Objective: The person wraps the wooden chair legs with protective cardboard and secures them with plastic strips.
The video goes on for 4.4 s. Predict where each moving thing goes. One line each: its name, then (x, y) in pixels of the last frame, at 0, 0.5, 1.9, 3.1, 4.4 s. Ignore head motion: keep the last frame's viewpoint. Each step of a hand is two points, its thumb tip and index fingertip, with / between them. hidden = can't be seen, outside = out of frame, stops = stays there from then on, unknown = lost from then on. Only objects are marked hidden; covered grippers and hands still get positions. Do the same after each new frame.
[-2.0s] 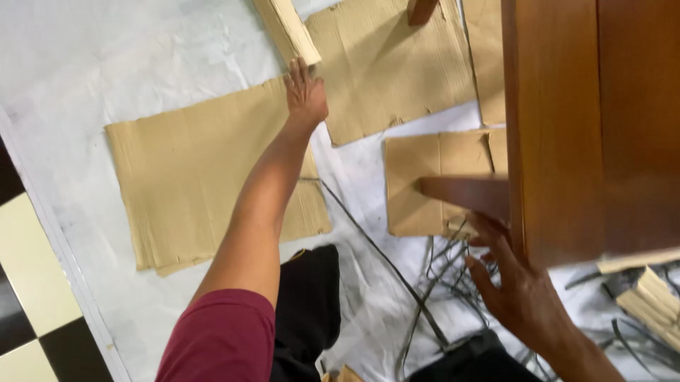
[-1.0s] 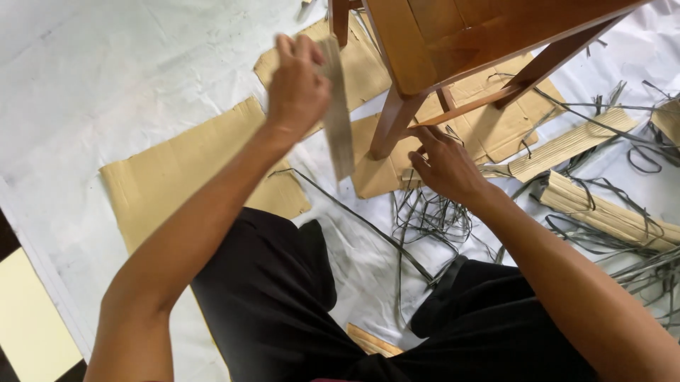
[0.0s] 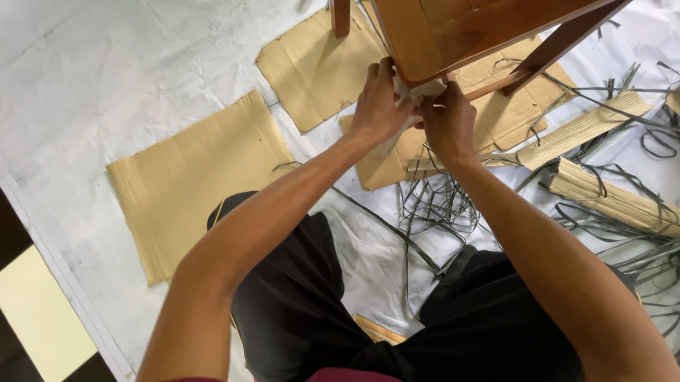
folded cardboard strip: (402, 119) (403, 108) (402, 96) (392, 127) (393, 139)
dark plastic strip: hidden hidden (478, 107) (435, 143) (413, 110)
left hand: (410, 99)/(395, 58) (403, 95)/(393, 53) (401, 95)/(395, 73) (383, 93)/(402, 64) (394, 108)/(388, 113)
right hand: (424, 96)/(433, 78) (426, 92)/(439, 79) (486, 91)/(491, 81) (424, 101)/(419, 98) (410, 115)/(430, 107)

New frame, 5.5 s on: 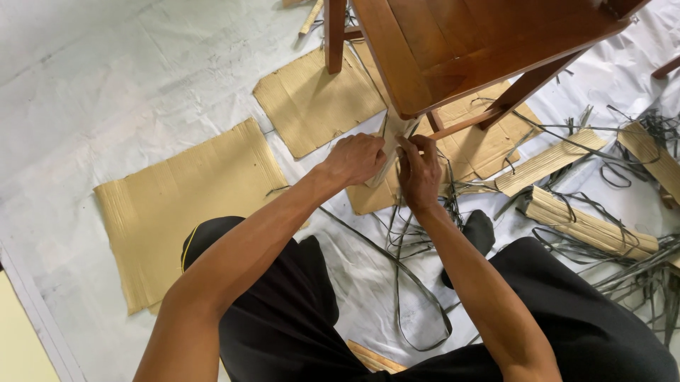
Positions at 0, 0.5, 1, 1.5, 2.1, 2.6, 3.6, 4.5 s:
folded cardboard strip: (390, 149) (385, 144) (382, 121) (366, 143) (372, 145) (380, 131) stops
dark plastic strip: (402, 146) (400, 149) (390, 128) (391, 121) (397, 123) (394, 124) (396, 119) (399, 118)
left hand: (379, 152)/(371, 157) (377, 154)/(371, 155) (391, 153)/(384, 157) (381, 129)/(391, 119) (394, 117)/(383, 130) (378, 109)/(382, 117) (351, 83)/(357, 94) (391, 112)/(383, 114)
right hand: (401, 151)/(399, 138) (398, 139)/(396, 129) (393, 138)/(389, 128) (386, 133)/(382, 126) (394, 130)/(400, 129) (401, 133)/(406, 139) (423, 129)/(423, 138) (404, 119)/(402, 127)

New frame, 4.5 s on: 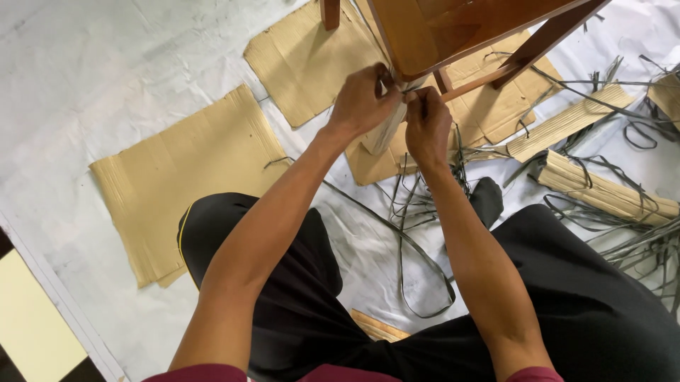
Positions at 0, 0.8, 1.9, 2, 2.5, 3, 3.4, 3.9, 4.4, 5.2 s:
left hand: (395, 86)/(386, 89) (399, 95)/(394, 102) (398, 101)/(393, 98) (397, 99)/(393, 97) (396, 101)/(392, 99) (395, 105)/(391, 101) (392, 104)/(390, 105) (388, 99)/(386, 101) (389, 100)/(389, 94) (372, 84)/(370, 88)
right hand: (411, 93)/(408, 102) (410, 99)/(402, 107) (408, 106)/(425, 96) (421, 105)/(438, 95) (396, 110)/(402, 110) (406, 102)/(411, 102) (400, 99)/(404, 100) (390, 106)/(394, 97) (396, 97)/(398, 98) (416, 95)/(411, 102)

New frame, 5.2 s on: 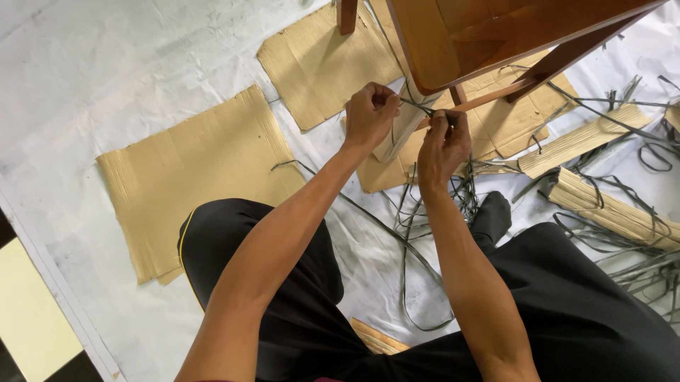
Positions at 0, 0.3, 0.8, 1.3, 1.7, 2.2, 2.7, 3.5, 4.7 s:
dark plastic strip: (416, 105) (422, 109) (495, 154) stops
dark plastic strip: hidden hidden hidden hidden hidden (576, 162) (543, 216) (500, 208) (552, 157)
small low wooden stool: (377, 337) (377, 337) (377, 337) (398, 357) (397, 379) hidden hidden outside outside
left hand: (396, 95)/(393, 99) (393, 94)/(393, 94) (402, 238)/(402, 237) (382, 353)/(381, 349) outside unknown
right hand: (441, 110)/(435, 117) (463, 112)/(454, 117) (598, 118)/(581, 118) (622, 198)/(616, 191) (567, 165)/(561, 155) (564, 186)/(563, 184) (555, 224)/(556, 222) (504, 227)/(505, 225) (565, 169)/(558, 168)

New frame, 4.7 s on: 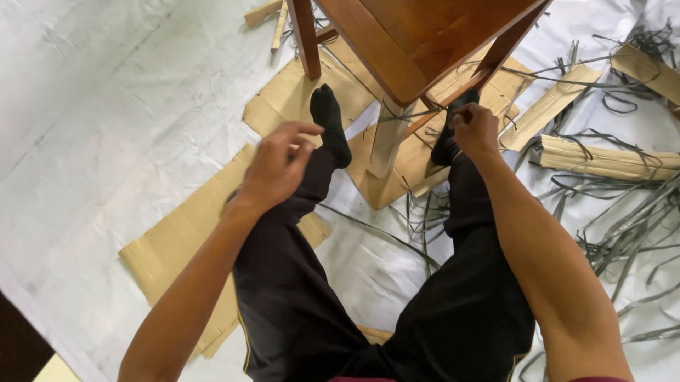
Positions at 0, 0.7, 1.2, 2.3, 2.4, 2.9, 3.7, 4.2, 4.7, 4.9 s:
dark plastic strip: (448, 110) (370, 108) (382, 109) (375, 130) (375, 130) (372, 128) (377, 132) (378, 124) (381, 128) (381, 130)
left hand: (310, 143)/(319, 133) (357, 105)/(360, 108) (364, 113)/(364, 118) (374, 143)/(372, 143) (375, 144)/(372, 143) (367, 124)/(368, 119) (381, 125)/(382, 129) (378, 124)/(379, 118) stops
right hand: (457, 115)/(454, 116) (409, 111)/(407, 108) (399, 127)/(401, 127) (383, 129)/(380, 121) (382, 129)/(379, 121) (380, 131)/(377, 125) (385, 133)/(390, 126) (385, 130)/(390, 125) stops

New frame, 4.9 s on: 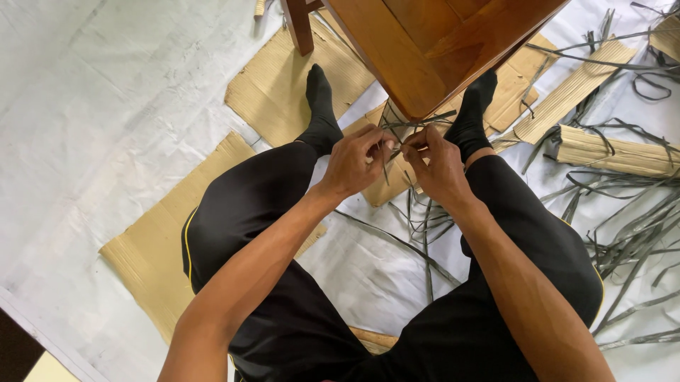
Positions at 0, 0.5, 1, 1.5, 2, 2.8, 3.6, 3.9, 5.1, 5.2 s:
dark plastic strip: (396, 152) (394, 143) (397, 140) (393, 132) (389, 136) (418, 119) (414, 115) (415, 116) (409, 134) (408, 134)
left hand: (391, 146)/(392, 143) (393, 139)/(388, 142) (393, 137)/(392, 142) (378, 131)/(377, 131) (248, 179)/(223, 177) (416, 126)/(405, 108) (400, 115)/(394, 114) (405, 116)/(398, 118) (405, 124)/(407, 127) (405, 125)/(407, 129)
right hand: (407, 147)/(412, 144) (400, 152)/(405, 145) (407, 146)/(414, 145) (503, 182)/(533, 172) (504, 173)/(514, 169) (427, 127)/(431, 125) (430, 118)/(432, 115) (428, 123)/(428, 121) (407, 142)/(401, 151) (404, 142)/(401, 151)

